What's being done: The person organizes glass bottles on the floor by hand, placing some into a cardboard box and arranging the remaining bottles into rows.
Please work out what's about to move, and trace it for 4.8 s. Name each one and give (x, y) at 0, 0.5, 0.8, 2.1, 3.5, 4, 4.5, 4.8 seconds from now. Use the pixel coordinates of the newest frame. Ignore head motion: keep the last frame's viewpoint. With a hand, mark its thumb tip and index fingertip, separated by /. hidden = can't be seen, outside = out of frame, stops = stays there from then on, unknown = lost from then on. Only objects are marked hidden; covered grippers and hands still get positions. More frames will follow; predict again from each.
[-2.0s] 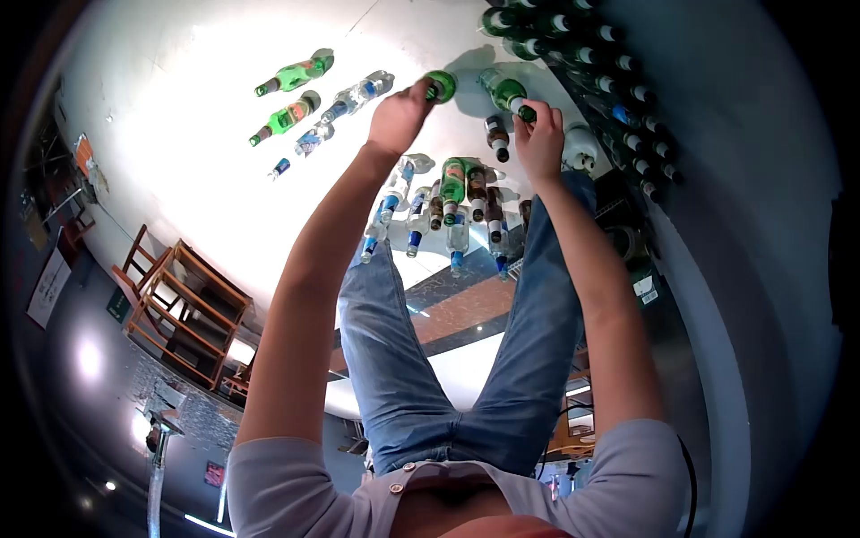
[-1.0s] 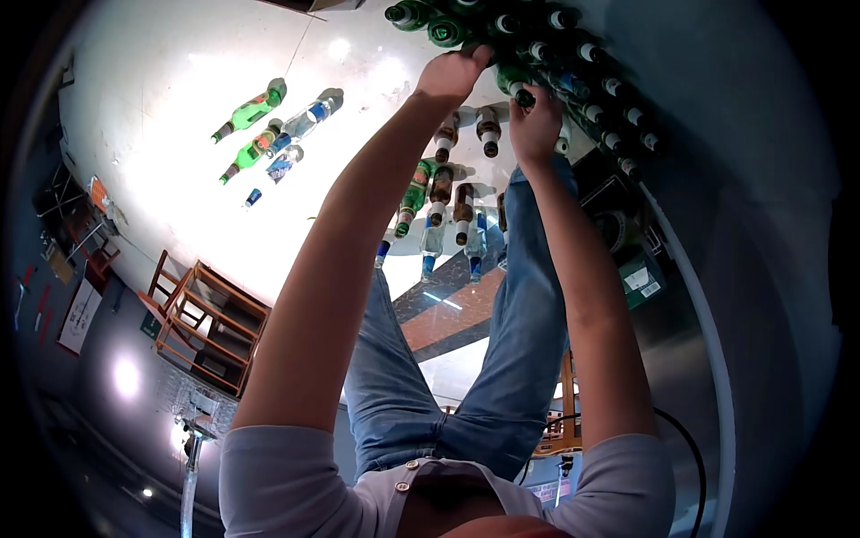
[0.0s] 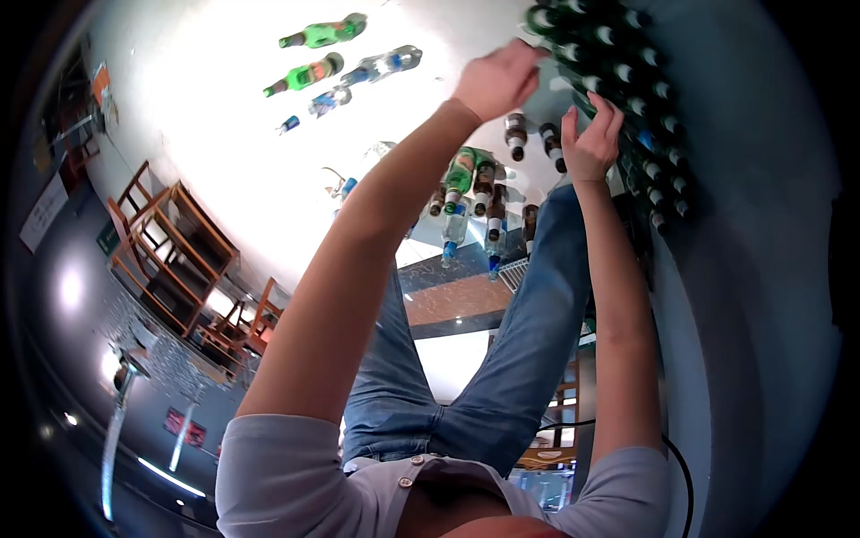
green glass bottle: (304, 75) (305, 73) (311, 73) (481, 84) hidden hidden hidden hidden
green glass bottle: (320, 34) (328, 37) (334, 40) (595, 133) hidden hidden hidden hidden
left hand: (537, 75)/(546, 56) (264, 90)/(237, 83) (262, 93)/(240, 86) (454, 129)/(459, 104) unknown
right hand: (574, 107)/(592, 92) (317, 67)/(313, 42) (252, 76)/(250, 66) (593, 221)/(610, 211) unknown

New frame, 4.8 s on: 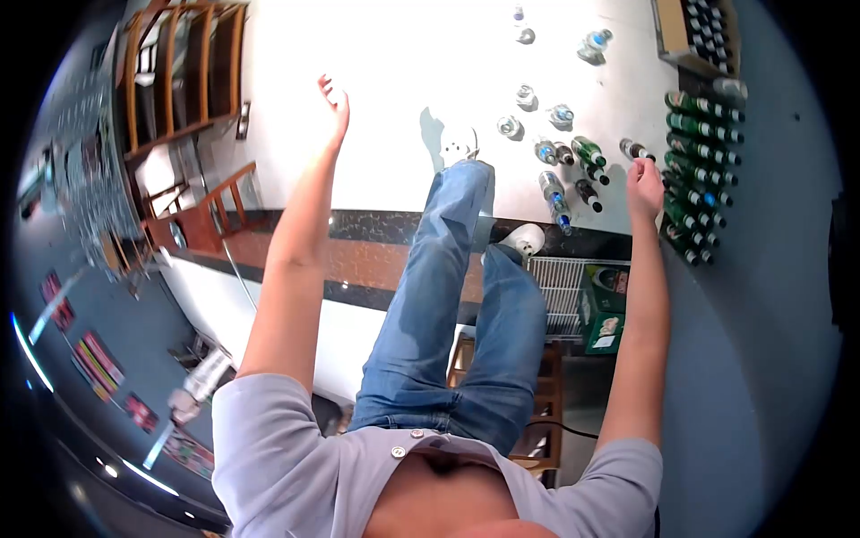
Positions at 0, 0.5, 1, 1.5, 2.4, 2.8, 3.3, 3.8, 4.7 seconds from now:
amber bottle with white label: (243, 121) (243, 121) (243, 121) (251, 131) (262, 97) (344, 106) (462, 71) (606, 84) (606, 112)
left hand: (346, 87)/(324, 74) (277, 209)/(258, 202) (217, 179)/(203, 174) (242, 131)/(237, 123) (231, 94)/(233, 84) (301, 105)/(311, 83) (486, 45)/(498, 27) (658, 98)/(661, 77) (622, 126)/(629, 118)
right hand: (635, 166)/(637, 162) (453, 122)/(454, 112) (247, 148)/(240, 128) (250, 113)/(245, 102) (249, 98)/(263, 81) (328, 148)/(351, 142) (461, 141)/(475, 145) (550, 217)/(551, 219) (555, 226)/(569, 223)

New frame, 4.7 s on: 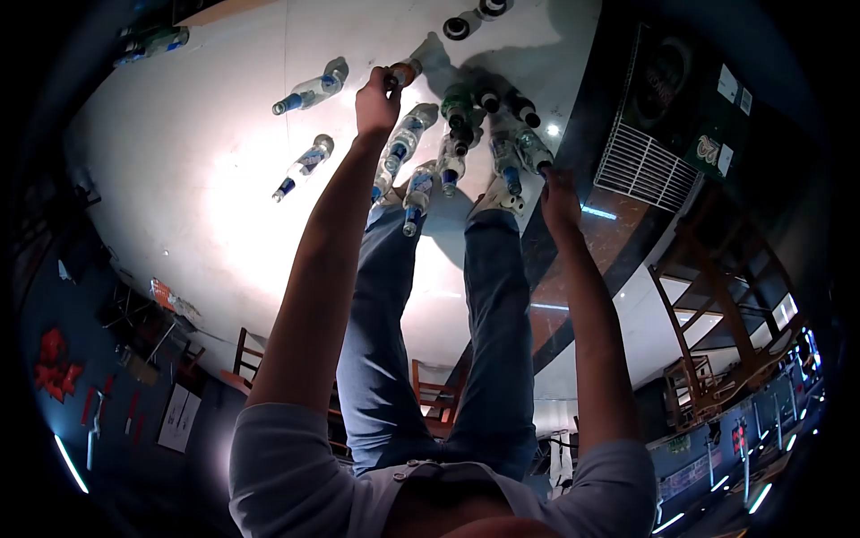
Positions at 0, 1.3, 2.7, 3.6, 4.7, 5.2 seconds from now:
green glass bottle: (457, 106) (457, 106) (446, 105) (592, 17) hidden hidden
clear bottle with blue label: (304, 165) (304, 165) (263, 184) outside outside hidden
clear bottle with blue label: (532, 149) (507, 135) (535, 152) stops
left hand: (402, 84)/(389, 74) (396, 90)/(384, 79) (248, 206)/(236, 203) outside outside (327, 20)/(314, 2)
right hand: (544, 189)/(545, 169) (516, 174)/(510, 159) (455, 136)/(453, 114) (629, 22)/(631, 12) outside outside

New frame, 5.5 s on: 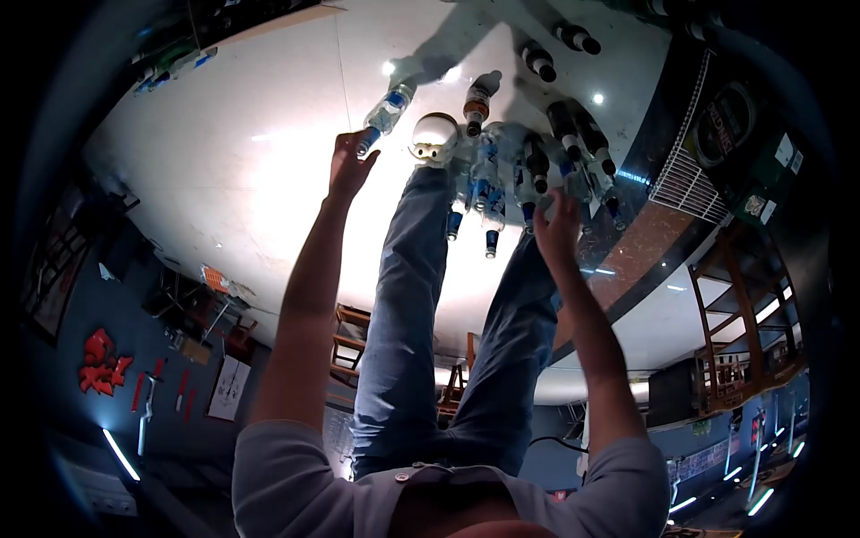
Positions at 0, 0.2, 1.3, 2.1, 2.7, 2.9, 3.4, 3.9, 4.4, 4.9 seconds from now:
clear bottle with blue label: (386, 117) (387, 113) outside hidden hidden hidden hidden hidden hidden hidden
clear bottle with blue label: (525, 186) (526, 187) (617, 187) (550, 1) outside outside hidden hidden hidden hidden
clear bottle with blue label: (578, 187) (578, 187) (578, 187) (578, 187) (578, 187) (578, 187) (578, 187) (580, 185) (581, 189) (655, 129)
clear bottle with blue label: (605, 190) (605, 190) (605, 190) (605, 190) (605, 190) (605, 190) (605, 190) (610, 193) (624, 192) (681, 164)
left hand: (379, 153)/(368, 129) (374, 149)/(371, 135) (510, 14)/(514, 3) outside outside (474, 6)/outside (461, 130)/(477, 107) (569, 236)/(589, 217) (591, 231)/(594, 216) (672, 209)/(695, 173)
right hand: (542, 206)/(554, 190) (522, 216)/(542, 200) (641, 260)/(657, 239) (564, 12)/(576, 1) outside outside (584, 16)/outside (606, 222)/(631, 211) (621, 224)/(629, 211) (681, 198)/(690, 188)

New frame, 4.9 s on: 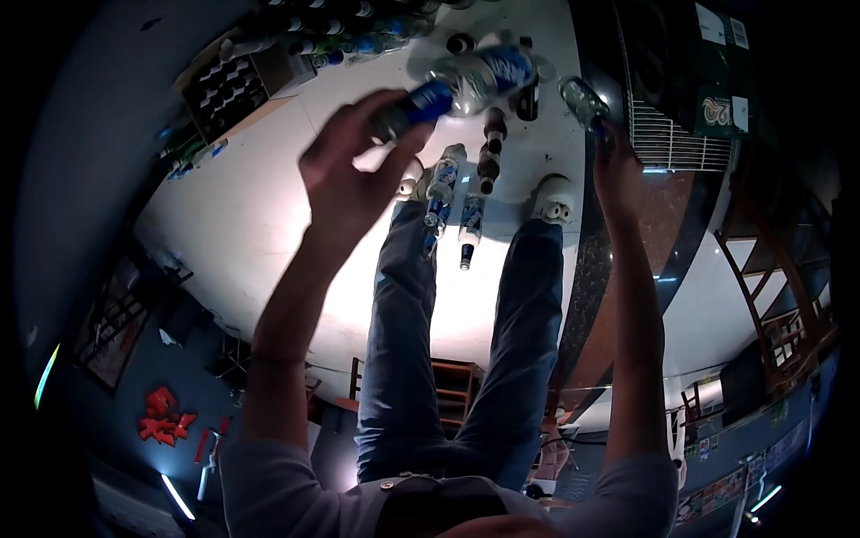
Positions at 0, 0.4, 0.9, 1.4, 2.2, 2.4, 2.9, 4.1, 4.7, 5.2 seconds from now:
clear bottle with blue label: (470, 82) (378, 44) (400, 29) hidden hidden hidden hidden hidden hidden hidden
clear bottle with blue label: (585, 104) (532, 60) (516, 55) (503, 16) hidden hidden hidden hidden hidden hidden
dark brown bottle with white label: (527, 89) (527, 89) (527, 89) (527, 89) (527, 89) (503, 56) (521, 62) (240, 332) (165, 225) (172, 150)
left hand: (420, 135)/(404, 94) (349, 77)/(326, 53) (385, 39)/(374, 15) (416, 22)/(415, 13) (421, 23)/(416, 7) (419, 27)/(414, 14) (399, 122)/(398, 110) (269, 322)/(240, 302) (196, 211)/(177, 198) (197, 138)/(185, 134)
right hand: (599, 137)/(603, 122) (554, 82)/(558, 71) (551, 72)/(557, 61) (528, 4)/outside (526, 18)/(543, 5) (511, 74)/(533, 60) (515, 81)/(538, 71) (291, 316)/(273, 293) (255, 206)/(257, 188) (256, 92)/(247, 80)

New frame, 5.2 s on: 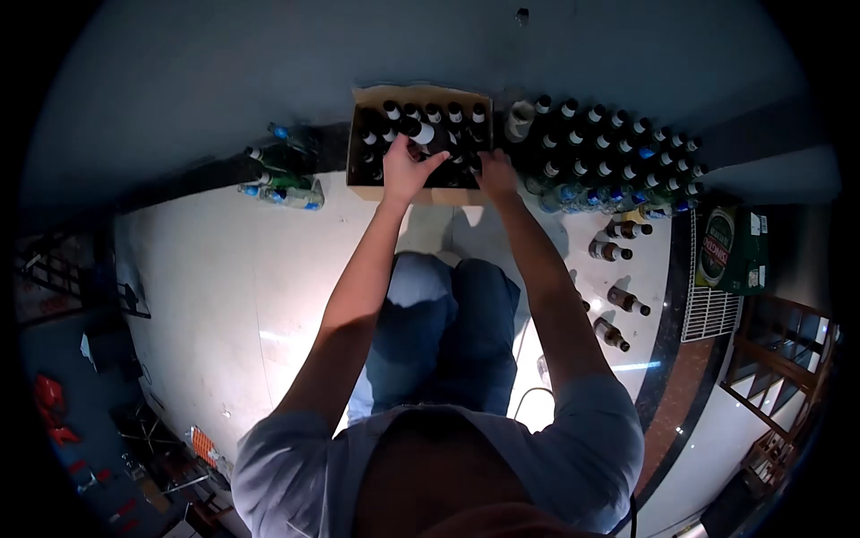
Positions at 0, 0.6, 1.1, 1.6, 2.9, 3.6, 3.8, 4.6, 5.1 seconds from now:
amber bottle with white label: (578, 296) (578, 296) (578, 296) (578, 296) (410, 221) (387, 214) (405, 215) hidden hidden
dark brown bottle with white label: (429, 136) (461, 156) (475, 163) (460, 182) (368, 222) (372, 218) stops
brown bottle with white label: (626, 300) (626, 300) (626, 300) (626, 300) (626, 300) (626, 300) (626, 300) (633, 304) (583, 283)
brown bottle with white label: (610, 334) (610, 334) (610, 334) (610, 334) (610, 334) (610, 334) (610, 334) (612, 335) (615, 305)
left hand: (446, 157)/(425, 139) (464, 180)/(457, 159) (467, 186)/(466, 161) (465, 202)/(454, 169) (382, 229)/(363, 219) (385, 231)/(369, 222) (403, 257)/(394, 263) (631, 323)/(652, 314) (584, 292)/(592, 279)
right hand: (479, 173)/(481, 154) (485, 144)/(484, 143) (485, 149)/(484, 147) (517, 227)/(516, 220) (416, 225)/(406, 215) (388, 221)/(385, 201) (418, 243)/(420, 226) (614, 343)/(629, 340) (622, 308)/(629, 302)

